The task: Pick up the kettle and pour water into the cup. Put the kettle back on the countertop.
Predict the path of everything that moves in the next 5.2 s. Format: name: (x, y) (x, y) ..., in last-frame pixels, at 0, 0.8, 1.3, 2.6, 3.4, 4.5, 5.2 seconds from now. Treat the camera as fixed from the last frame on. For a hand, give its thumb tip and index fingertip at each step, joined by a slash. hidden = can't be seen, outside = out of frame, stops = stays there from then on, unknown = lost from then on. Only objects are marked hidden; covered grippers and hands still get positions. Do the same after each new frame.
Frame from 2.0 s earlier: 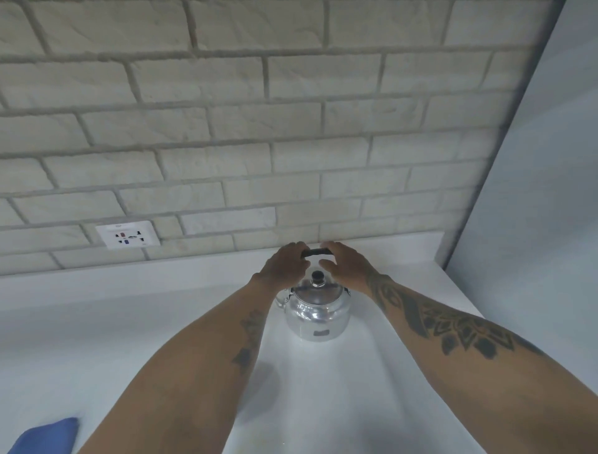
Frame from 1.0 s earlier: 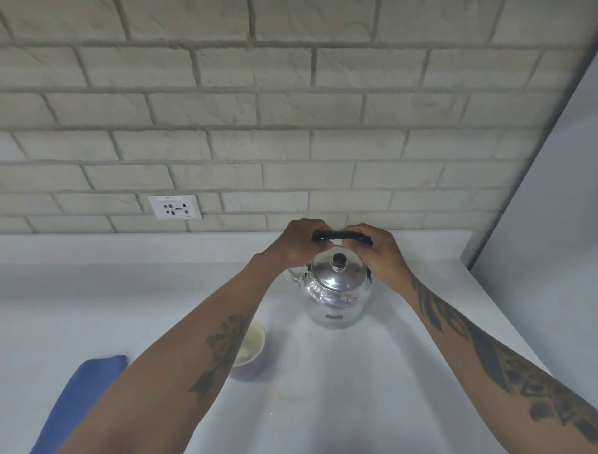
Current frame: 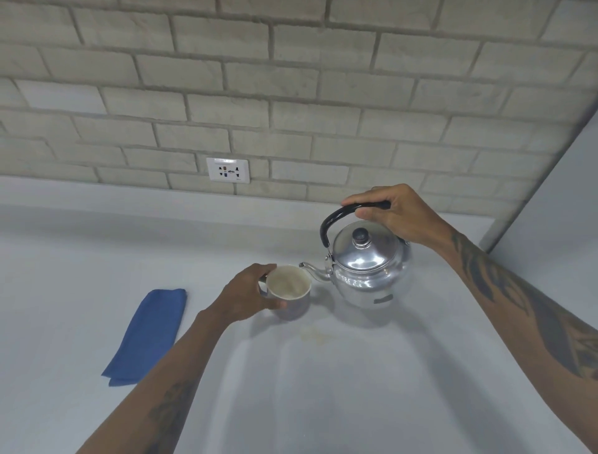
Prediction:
silver kettle with black handle: (368, 266) (374, 261) (379, 254) (379, 245) (381, 241) (378, 255) (407, 242)
left hand: (286, 307)/(284, 274) (289, 306)/(281, 273) (288, 306)/(280, 272) (288, 308)/(286, 278) (290, 308)/(285, 279) (341, 221)/(335, 187) (406, 198)/(405, 191)
right hand: (357, 213)/(346, 202) (335, 214)/(322, 207) (334, 212)/(320, 208) (333, 205)/(318, 203) (330, 203)/(317, 201) (387, 195)/(377, 183) (424, 193)/(424, 191)

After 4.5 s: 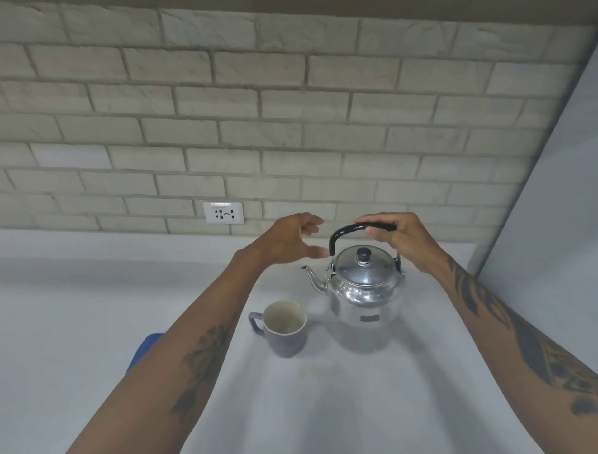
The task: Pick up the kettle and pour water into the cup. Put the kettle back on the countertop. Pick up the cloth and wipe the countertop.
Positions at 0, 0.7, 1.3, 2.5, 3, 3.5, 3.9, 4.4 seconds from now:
silver kettle with black handle: (365, 286) (391, 273) (384, 282) (376, 288) stops
folded blue cloth: (145, 351) (145, 351) (145, 351) (145, 351) (145, 351) (145, 351) (149, 380) (147, 373)
left hand: (328, 256)/(320, 225) (385, 232)/(384, 225) (384, 246)/(383, 244) (360, 245)/(358, 229) (248, 284)/(235, 257) (142, 371)/(122, 365) (143, 399)/(117, 389) (145, 398)/(131, 396)
right hand: (367, 231)/(357, 220) (401, 227)/(401, 224) (400, 249)/(396, 245) (385, 252)/(381, 243) (279, 254)/(279, 234) (160, 318)/(160, 308) (158, 351)/(169, 337) (164, 338)/(165, 337)

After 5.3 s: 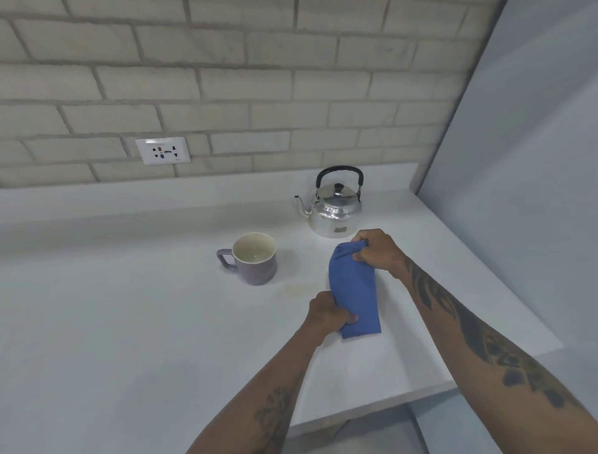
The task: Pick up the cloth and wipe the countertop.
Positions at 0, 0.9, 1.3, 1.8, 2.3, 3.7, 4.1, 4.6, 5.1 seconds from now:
folded blue cloth: (355, 288) (361, 288) (326, 280) (356, 296) (295, 298) (258, 329) (326, 276) (317, 291) (323, 289)
left hand: (357, 318)/(344, 306) (265, 306)/(274, 299) (209, 320)/(213, 307) (208, 319)/(213, 304) (211, 317)/(215, 304) (206, 321)/(203, 305) (206, 318)/(204, 301) (236, 330)/(243, 307) (327, 294)/(298, 287)
right hand: (360, 258)/(356, 254) (355, 282)/(359, 276) (319, 283)/(323, 271) (352, 295)/(351, 273) (293, 295)/(290, 283) (256, 329)/(255, 312) (319, 274)/(322, 255) (305, 284)/(308, 267) (318, 258)/(317, 249)

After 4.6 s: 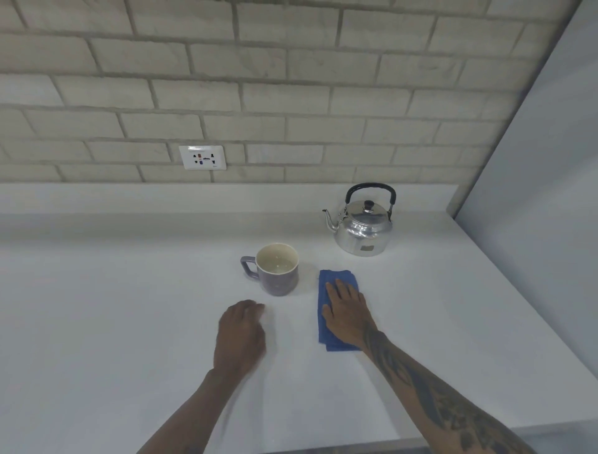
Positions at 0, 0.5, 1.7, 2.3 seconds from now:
folded blue cloth: (337, 310) (344, 309) (242, 290) (165, 333)
left hand: (252, 338)/(261, 316) (347, 314)/(318, 303) (248, 327)/(236, 317) (165, 367)/(144, 361)
right hand: (325, 301)/(330, 283) (341, 275)/(342, 266) (244, 248)/(233, 242) (175, 286)/(162, 291)

